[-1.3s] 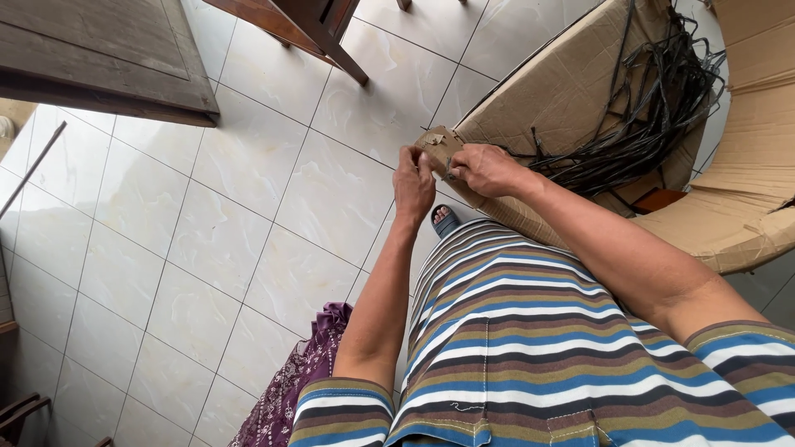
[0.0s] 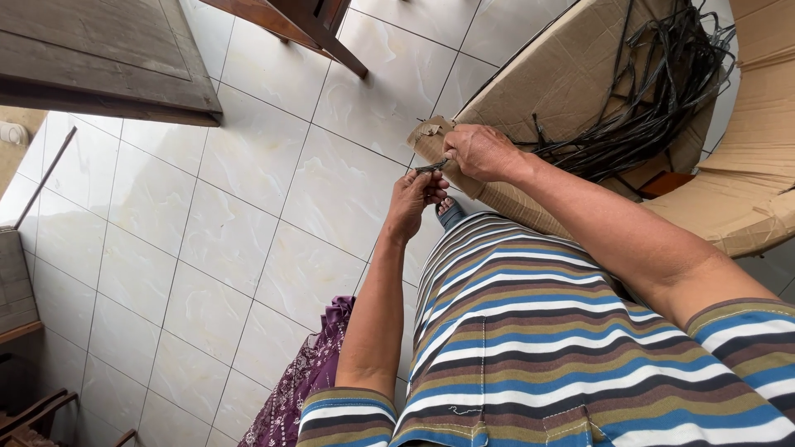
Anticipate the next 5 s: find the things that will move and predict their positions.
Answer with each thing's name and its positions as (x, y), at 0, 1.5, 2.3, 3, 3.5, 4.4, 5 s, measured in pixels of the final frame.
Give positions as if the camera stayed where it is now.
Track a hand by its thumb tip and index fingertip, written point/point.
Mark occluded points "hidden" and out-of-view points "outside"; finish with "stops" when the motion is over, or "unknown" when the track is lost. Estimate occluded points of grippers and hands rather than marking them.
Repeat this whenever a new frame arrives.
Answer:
black plastic string: (435, 166) (454, 155) (442, 146) (437, 149) (440, 143) (440, 155) (445, 160)
left hand: (432, 174)/(440, 173) (418, 152)/(426, 161) (452, 152)/(452, 152) (438, 148)/(445, 152) (448, 164)/(432, 135) (441, 164)/(433, 139) (440, 164)/(438, 167)
right hand: (447, 152)/(456, 156) (481, 139)/(482, 148) (453, 139)/(439, 136) (446, 154)/(449, 154) (448, 150)/(445, 147) (447, 157)/(448, 160) (449, 155)/(447, 162)

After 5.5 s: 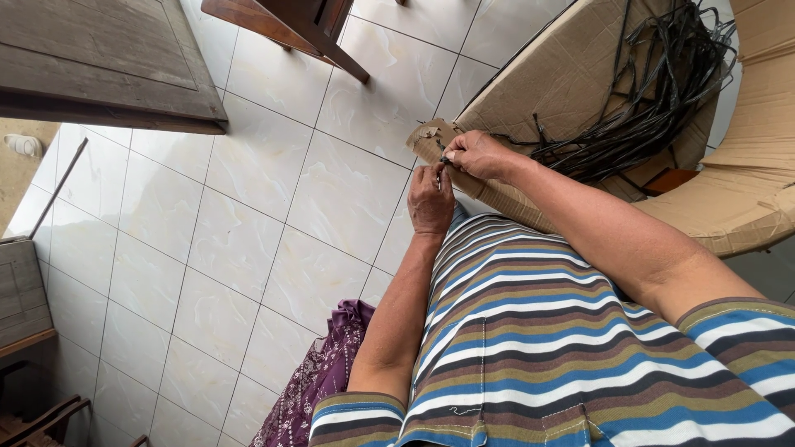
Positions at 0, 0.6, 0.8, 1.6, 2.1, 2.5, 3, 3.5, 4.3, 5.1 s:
black plastic string: hidden hidden hidden hidden hidden hidden hidden (636, 23) (488, 236) (760, 57)
left hand: (443, 168)/(443, 166) (443, 165)/(441, 165) (441, 168)/(440, 170) (461, 172)/(459, 171) (507, 152)/(493, 163) (499, 150)/(493, 156) (492, 138)/(488, 146) (494, 144)/(488, 151) (461, 219)/(479, 222) (460, 243)/(472, 248)
right hand: (447, 154)/(445, 160) (446, 155)/(445, 157) (444, 153)/(448, 155) (480, 161)/(481, 157) (521, 185)/(515, 187) (545, 179)/(542, 179) (519, 160)/(510, 144) (629, 53)/(619, 40) (502, 253)/(490, 231) (789, 81)/(770, 85)

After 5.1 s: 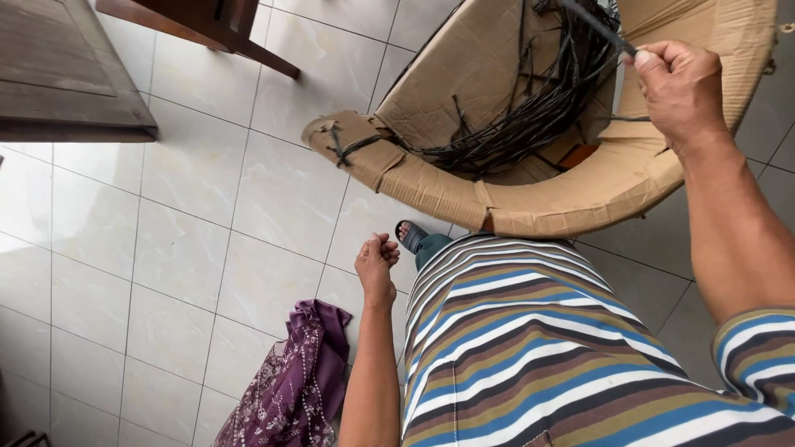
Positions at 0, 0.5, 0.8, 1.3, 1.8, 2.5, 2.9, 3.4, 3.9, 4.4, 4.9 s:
black plastic string: (609, 35) (452, 145) (440, 163) (424, 189) (417, 218) (426, 217) (451, 194) (455, 182) (444, 196) (449, 208) (447, 207)
left hand: (373, 235)/(387, 238) (430, 243)/(436, 246) (434, 223)/(440, 224) (434, 186)/(442, 185) (409, 208)/(427, 211) (437, 201)/(448, 210) (454, 183)/(465, 187) (452, 189)/(443, 176) (444, 199)/(445, 195) (452, 203)/(459, 203) (451, 198)/(456, 203)
right hand: (634, 57)/(621, 62) (473, 148)/(463, 146) (461, 174)/(449, 182) (450, 185)/(452, 191) (459, 172)/(471, 171) (464, 190)/(472, 195) (466, 202)/(458, 193) (447, 192)/(458, 212) (467, 191)/(460, 189) (452, 205)/(447, 204) (445, 191)/(439, 186)

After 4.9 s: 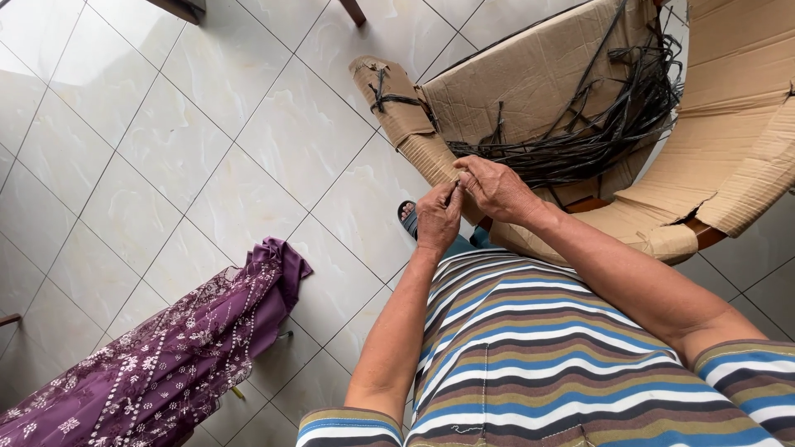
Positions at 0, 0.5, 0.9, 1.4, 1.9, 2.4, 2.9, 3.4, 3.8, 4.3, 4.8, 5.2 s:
black plastic string: (453, 189) (446, 188) (457, 188) (457, 196) (457, 191) (469, 185) (454, 183) (447, 180) (450, 176) (450, 183) (458, 191) (461, 191)
left hand: (460, 183)/(463, 190) (441, 174)/(446, 188) (446, 179)/(441, 168) (465, 200)/(453, 204) (446, 208)/(441, 215) (469, 189)/(462, 188) (466, 188)/(463, 192) (452, 182)/(450, 182) (458, 196)/(439, 174) (455, 196)/(440, 172) (455, 193)/(457, 184) (462, 194)/(458, 193)
right hand: (460, 172)/(455, 167) (454, 192)/(455, 187) (460, 194)/(463, 198) (462, 194)/(463, 202) (474, 179)/(480, 184) (482, 186)/(485, 190) (463, 180)/(458, 183) (460, 185)/(461, 186) (460, 184)/(460, 181) (460, 188)/(462, 188) stops

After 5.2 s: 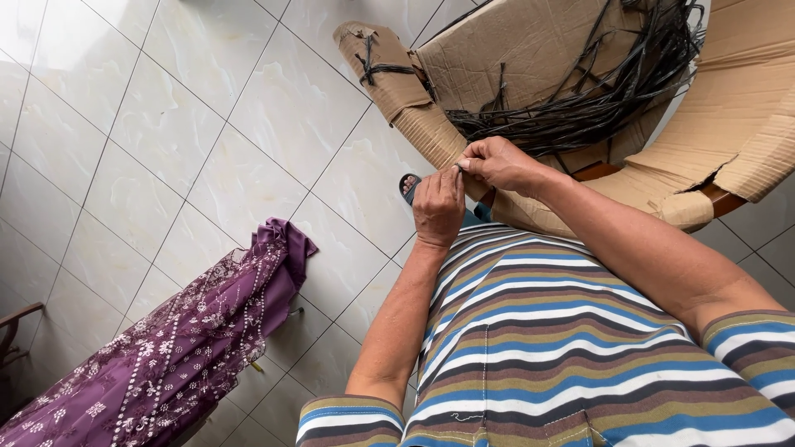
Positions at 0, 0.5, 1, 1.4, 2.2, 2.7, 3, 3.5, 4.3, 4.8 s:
black plastic string: hidden hidden hidden hidden (513, 132) (546, 96) (505, 148) (532, 86) (473, 145) (462, 146)
left hand: (460, 172)/(456, 171) (453, 176)/(449, 177) (456, 137)/(453, 138) (463, 112)/(456, 126) (460, 105)/(453, 119) (477, 106)/(460, 130) (502, 102)/(506, 110) (522, 134)/(530, 121) (448, 129)/(455, 131) (406, 139)/(422, 136)
right hand: (459, 164)/(461, 171) (463, 160)/(460, 160) (501, 167)/(498, 170) (526, 154)/(523, 155) (525, 128)/(522, 132) (576, 120)/(559, 111) (542, 174)/(521, 171) (551, 86)/(543, 83) (498, 150)/(495, 171) (510, 142)/(507, 162)

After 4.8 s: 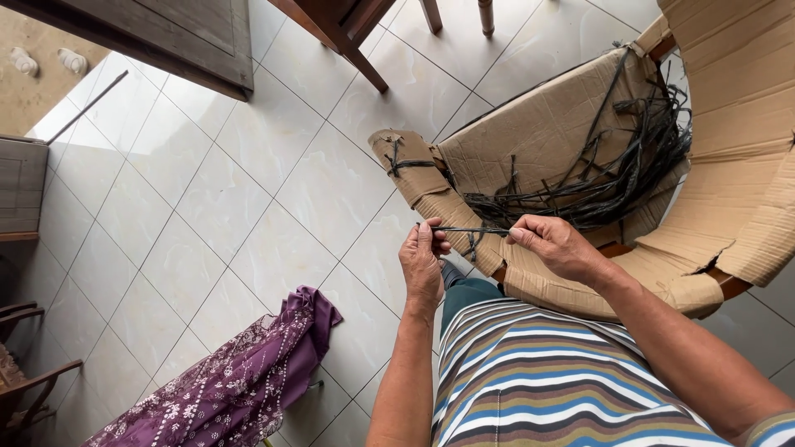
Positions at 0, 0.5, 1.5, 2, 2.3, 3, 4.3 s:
black plastic string: (472, 230) (474, 231) (494, 236) (500, 234) (533, 149) (481, 205) (437, 234)
left hand: (424, 223)/(439, 220) (430, 220)/(431, 229) (450, 233)/(445, 246) (428, 249)/(424, 255) (421, 249)/(424, 253) (461, 247)/(462, 252) (422, 225)/(428, 235)
right hand: (511, 227)/(511, 244) (515, 231)/(516, 246) (534, 221)/(531, 230) (537, 219)/(537, 226) (553, 158)/(554, 161) (479, 204)/(478, 212) (456, 219)/(454, 232)

